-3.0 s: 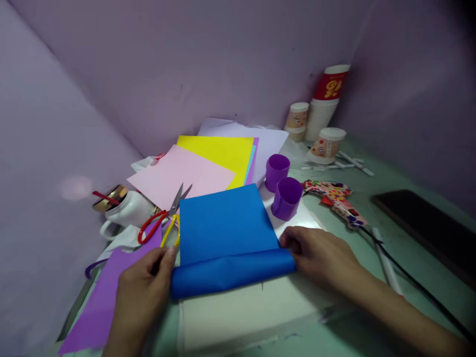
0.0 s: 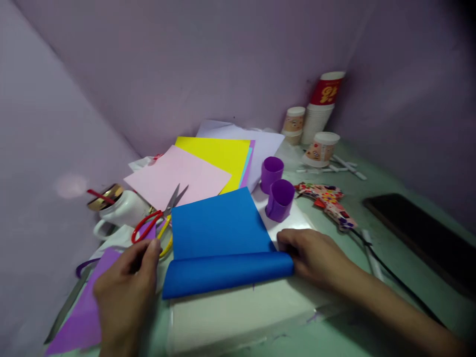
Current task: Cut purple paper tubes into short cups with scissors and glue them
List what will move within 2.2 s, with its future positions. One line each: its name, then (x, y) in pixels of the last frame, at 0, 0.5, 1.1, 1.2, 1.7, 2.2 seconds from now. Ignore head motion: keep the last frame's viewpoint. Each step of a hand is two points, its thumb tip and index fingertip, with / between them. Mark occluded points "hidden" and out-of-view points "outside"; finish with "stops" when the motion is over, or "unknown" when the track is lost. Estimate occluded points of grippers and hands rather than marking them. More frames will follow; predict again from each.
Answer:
left hand: (170, 243)/(167, 242) (256, 273)/(266, 253) (229, 221)/(226, 207) (227, 206)/(223, 195) (229, 199)/(226, 188) (230, 190)/(228, 192)
right hand: (293, 258)/(287, 259) (286, 256)/(274, 245) (287, 257)/(274, 251) (286, 256)/(274, 251) (287, 256)/(274, 253) (284, 257)/(274, 256)

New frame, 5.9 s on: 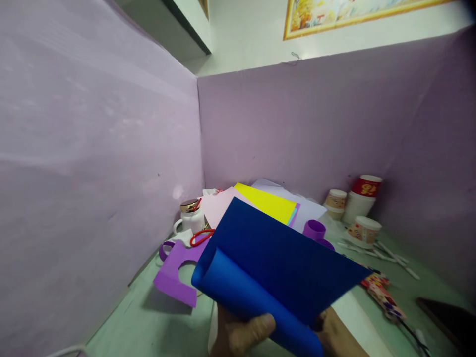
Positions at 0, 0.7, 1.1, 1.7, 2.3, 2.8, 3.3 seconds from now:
blue paper sheet: (274, 273) (262, 261) (263, 271) (272, 252) (280, 261) (262, 255) (263, 253)
left hand: (261, 306)/(251, 278) (191, 247)/(194, 242) (219, 259)/(221, 266) (260, 297)/(254, 294) (299, 325)/(286, 354) (299, 322)/(276, 302) (290, 316)/(269, 304)
right hand: (288, 324)/(274, 306) (307, 336)/(311, 327) (309, 338)/(316, 330) (313, 321)/(311, 314) (298, 310)/(309, 303) (289, 321)/(297, 312) (290, 325)/(295, 313)

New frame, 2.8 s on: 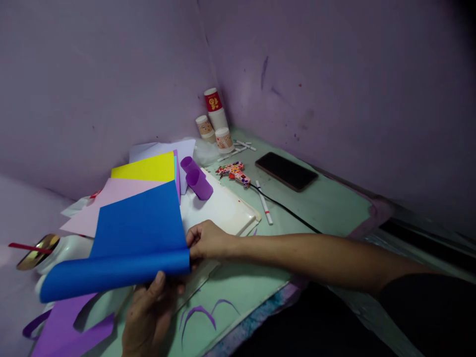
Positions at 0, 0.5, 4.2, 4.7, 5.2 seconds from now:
blue paper sheet: (134, 240) (136, 237) (119, 203) stops
red and yellow handled scissors: hidden hidden (71, 224) (117, 235) (103, 252)
purple paper tube: (200, 184) (200, 184) (204, 194) (203, 204) (193, 234)
left hand: (169, 268)/(166, 262) (167, 268)/(159, 271) (116, 260)/(125, 236) (158, 256)/(156, 251) (160, 244)/(174, 240)
right hand: (185, 261)/(185, 251) (186, 263)/(185, 252) (201, 193)/(201, 184) (197, 209)/(198, 194) (193, 253)/(189, 212)

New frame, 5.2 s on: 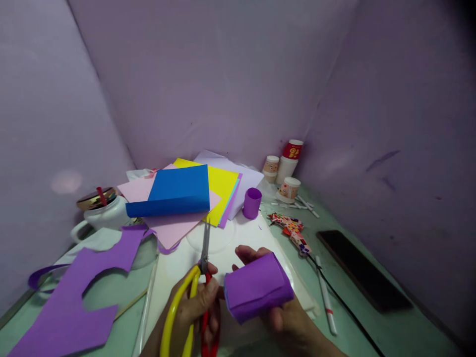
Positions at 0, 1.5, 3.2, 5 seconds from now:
red and yellow handled scissors: (203, 270) (191, 278) (214, 282) (215, 284)
purple paper tube: (257, 288) (268, 261) hidden (272, 296)
left hand: (218, 275)/(217, 270) (206, 281)/(202, 264) (200, 297)/(212, 265) (201, 307)/(217, 268)
right hand: (276, 332)/(257, 255) (294, 276)/(259, 237) unknown

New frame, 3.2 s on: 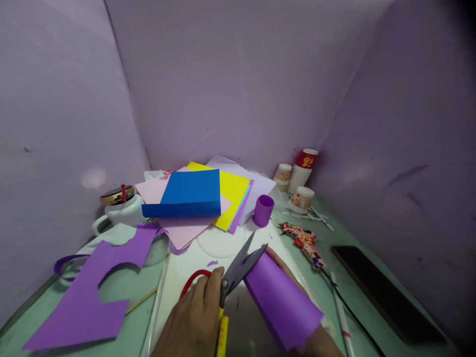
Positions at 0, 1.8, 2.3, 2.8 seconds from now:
left hand: (209, 301)/(222, 268) (210, 311)/(227, 272) (208, 311)/(226, 274) unknown

